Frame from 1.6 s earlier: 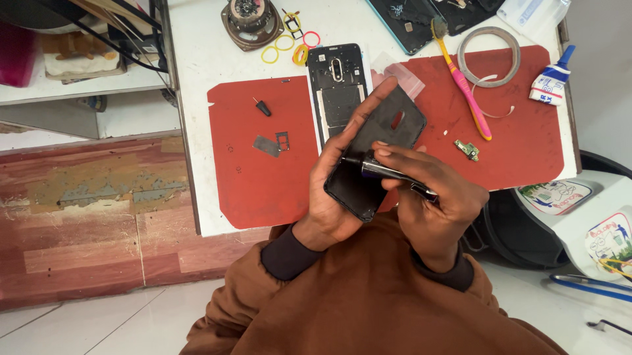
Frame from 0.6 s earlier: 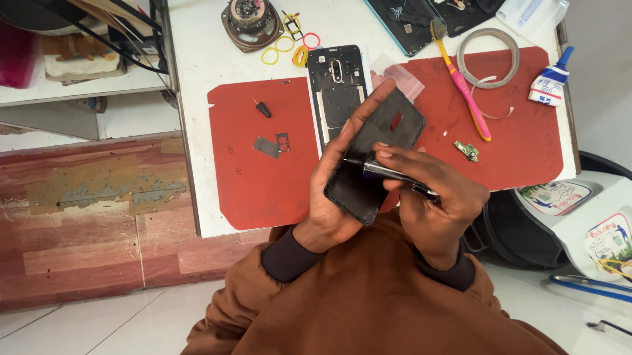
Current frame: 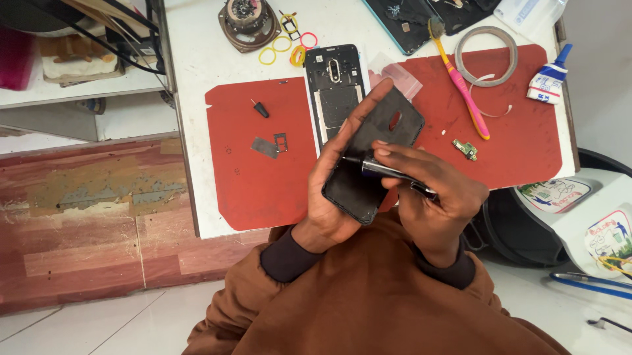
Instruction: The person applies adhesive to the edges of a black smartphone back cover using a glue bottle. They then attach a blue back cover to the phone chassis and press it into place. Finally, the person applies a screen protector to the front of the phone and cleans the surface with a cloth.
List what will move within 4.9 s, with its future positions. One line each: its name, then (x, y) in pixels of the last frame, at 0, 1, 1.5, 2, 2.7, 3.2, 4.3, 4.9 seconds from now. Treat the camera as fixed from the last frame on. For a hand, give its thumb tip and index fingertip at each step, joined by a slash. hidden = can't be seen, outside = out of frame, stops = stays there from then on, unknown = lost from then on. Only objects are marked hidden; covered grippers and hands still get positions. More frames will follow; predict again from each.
black glue tube with red and blue label: (393, 174) (409, 156) (410, 150) (411, 150) (417, 144) (421, 137) (426, 138) (429, 136)
left hand: (340, 118)/(383, 93) (347, 121)/(391, 93) (345, 121)/(384, 87) (345, 124)/(382, 90) (345, 124)/(383, 89) (349, 125)/(385, 87) (353, 130)/(389, 96) (356, 134)/(391, 97)
right hand: (399, 162)/(389, 145) (421, 154)/(408, 129) (420, 147)/(413, 125) (424, 144)/(408, 121) (424, 137)/(416, 117) (434, 134)/(424, 111) (438, 135)/(427, 112) (441, 133)/(431, 110)

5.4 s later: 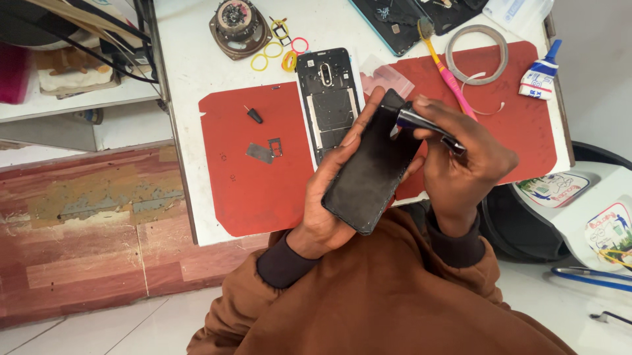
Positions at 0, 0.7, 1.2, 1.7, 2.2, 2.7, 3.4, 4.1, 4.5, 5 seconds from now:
phone back cover, blue outside and black inside: (371, 163) (373, 164) (374, 165) (374, 168) (327, 148) (77, 186) (171, 168) (251, 126) stops
black glue tube with red and blue label: (426, 125) (430, 119) (432, 117) (508, 109) (432, 158) (215, 175) (251, 171) (300, 168) (301, 168) (306, 170)
small black glue cap with pin: (255, 115) (255, 115) (255, 115) (255, 115) (255, 115) (255, 115) (291, 134) (329, 155) (328, 157) (321, 164)
left hand: (347, 137)/(380, 91) (351, 142)/(378, 93) (352, 143)/(379, 93) (347, 157)/(362, 89) (386, 203)/(359, 135) (244, 199)/(182, 166) (269, 190)/(243, 164) (312, 172)/(285, 165) (316, 171)/(288, 163) (320, 174)/(294, 154)
right hand: (430, 118)/(429, 96) (433, 112)/(431, 93) (433, 109)/(431, 87) (514, 108)/(518, 93) (448, 146)/(427, 135) (288, 113)/(294, 82) (300, 139)/(298, 123) (335, 157)/(331, 137) (334, 157)/(330, 140) (323, 166)/(317, 135)

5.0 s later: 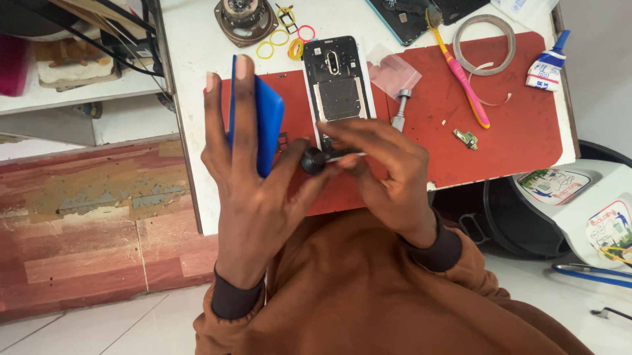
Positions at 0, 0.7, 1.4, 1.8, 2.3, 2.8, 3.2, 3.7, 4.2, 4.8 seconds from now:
phone back cover, blue outside and black inside: (261, 116) (251, 141) (322, 133) (357, 109) (459, 91) (438, 108) (438, 112) (435, 119) (435, 121) (441, 124)
black glue tube with red and blue label: (315, 160) (512, 103) (520, 102) stops
small black glue cap with pin: (331, 154) (497, 65) (510, 59) stops
smartphone: (337, 92) (337, 92) (337, 92) (337, 92) (337, 92) (361, 88) (356, 100) (358, 107) (356, 104) (362, 116)
left hand: (329, 165)/(304, 143) (307, 150)/(261, 82) (306, 119)/(249, 67) (377, 132)/(320, 84) (336, 74)/(318, 29) (355, 65)/(331, 36) (324, 53)/(315, 47) (331, 58)/(319, 64) (322, 75)/(298, 25) (299, 111)/(333, 78)
right hand: (333, 156)/(328, 124) (522, 92)/(532, 91) (463, 114)/(459, 108) (411, 134)/(370, 114) (488, 128)/(442, 89) (440, 144)/(446, 103) (439, 152)/(453, 109) (433, 156)/(446, 112) (433, 159)/(439, 115) (458, 163)/(428, 113)

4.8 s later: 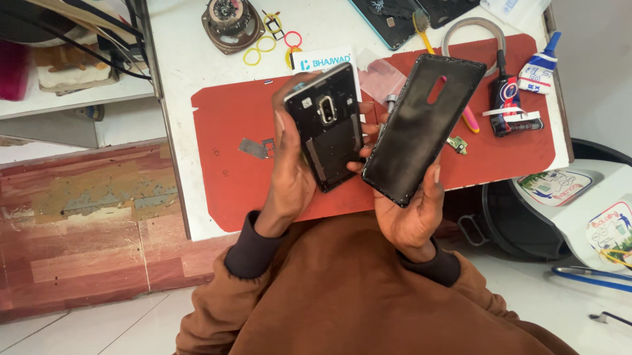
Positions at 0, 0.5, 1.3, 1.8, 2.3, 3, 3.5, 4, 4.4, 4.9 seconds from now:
phone back cover, blue outside and black inside: (424, 130) (493, 121) (347, 133) (333, 136) (328, 140) (329, 145) (326, 145) (324, 151) (350, 169) (353, 175)
smartphone: (329, 128) (305, 132) (296, 130) (316, 139) (318, 141) (320, 146) (318, 145) (318, 151) (344, 169) (347, 175)
left hand: (276, 121)/(313, 86) (238, 116)/(319, 94) (258, 124)/(297, 72) (258, 126)/(301, 71) (261, 129)/(308, 79) (273, 133)/(323, 87) (270, 136)/(313, 81) (271, 126)/(306, 88) (315, 143)/(335, 131) (332, 152)/(339, 132)
right hand: (439, 170)/(412, 118) (481, 202)/(455, 116) (344, 191)/(386, 120) (332, 191)/(366, 125) (332, 193)/(357, 129) (329, 196)/(358, 131) (325, 202)/(355, 133) (334, 186)/(352, 138) (377, 138)/(377, 108) (378, 127)/(372, 120)

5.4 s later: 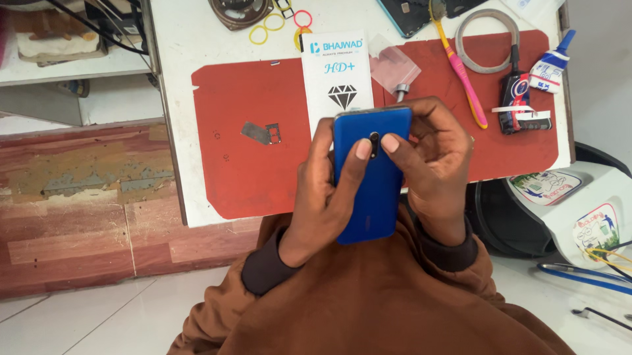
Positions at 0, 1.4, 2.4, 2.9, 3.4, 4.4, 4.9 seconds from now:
phone back cover, blue outside and black inside: (369, 176) (280, 161) (318, 167) (364, 171) (368, 164) (385, 134) (382, 131)
smartphone: (369, 176) (280, 161) (318, 167) (364, 166) (371, 154) (381, 134) (379, 130)
white BHAJWAD screen protector sleeve: (340, 91) (382, 96) (361, 143) (415, 146) (410, 135) (364, 147) (362, 131)
left hand: (362, 144)/(362, 132) (241, 129)/(248, 90) (290, 145)/(275, 101) (360, 182)/(341, 117) (350, 166)/(372, 130) (376, 181)/(357, 114) (366, 183)/(356, 124)
right hand: (386, 136)/(393, 115) (382, 144)/(388, 115) (350, 162)/(345, 153) (400, 166)/(383, 143) (410, 155)/(395, 135) (418, 90)/(390, 98) (417, 86)/(386, 99)

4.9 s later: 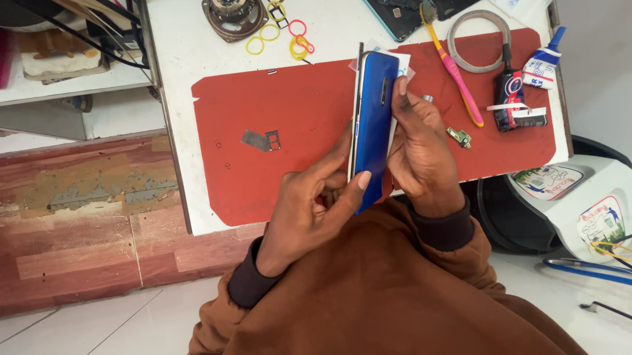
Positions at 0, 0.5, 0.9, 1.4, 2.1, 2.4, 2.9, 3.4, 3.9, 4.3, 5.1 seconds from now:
phone back cover, blue outside and black inside: (375, 128) (372, 120) (360, 119) (345, 102) (333, 104) hidden hidden hidden hidden hidden hidden
smartphone: (372, 128) (370, 120) (360, 119) (345, 102) (333, 104) (322, 122) (341, 159) (346, 175) (333, 160) (313, 144) (293, 155)
white BHAJWAD screen protector sleeve: (355, 128) (351, 123) (396, 107) (384, 101) (372, 104) (375, 114) (444, 75) stops
clear printed protective film: hidden hidden hidden hidden hidden hidden (341, 157) (348, 171) (336, 155) (353, 231) (451, 86)
left hand: (362, 179)/(350, 123) (373, 196)/(349, 111) (346, 175)/(325, 114) (342, 158)/(318, 100) (375, 129)/(288, 63) (328, 132)/(319, 65) (285, 138)/(379, 131) (300, 142)/(393, 122) (294, 132)/(356, 127) (267, 116)/(328, 85) (252, 135)/(302, 99)
right hand: (407, 84)/(378, 98) (400, 80)/(374, 91) (388, 104)/(367, 85) (378, 169)/(376, 94) (361, 188)/(372, 118) (397, 166)/(400, 125) (472, 77)/(497, 51) (399, 102)/(383, 101) (361, 137)/(359, 122) (392, 250)/(404, 246) (481, 29)/(477, 19)

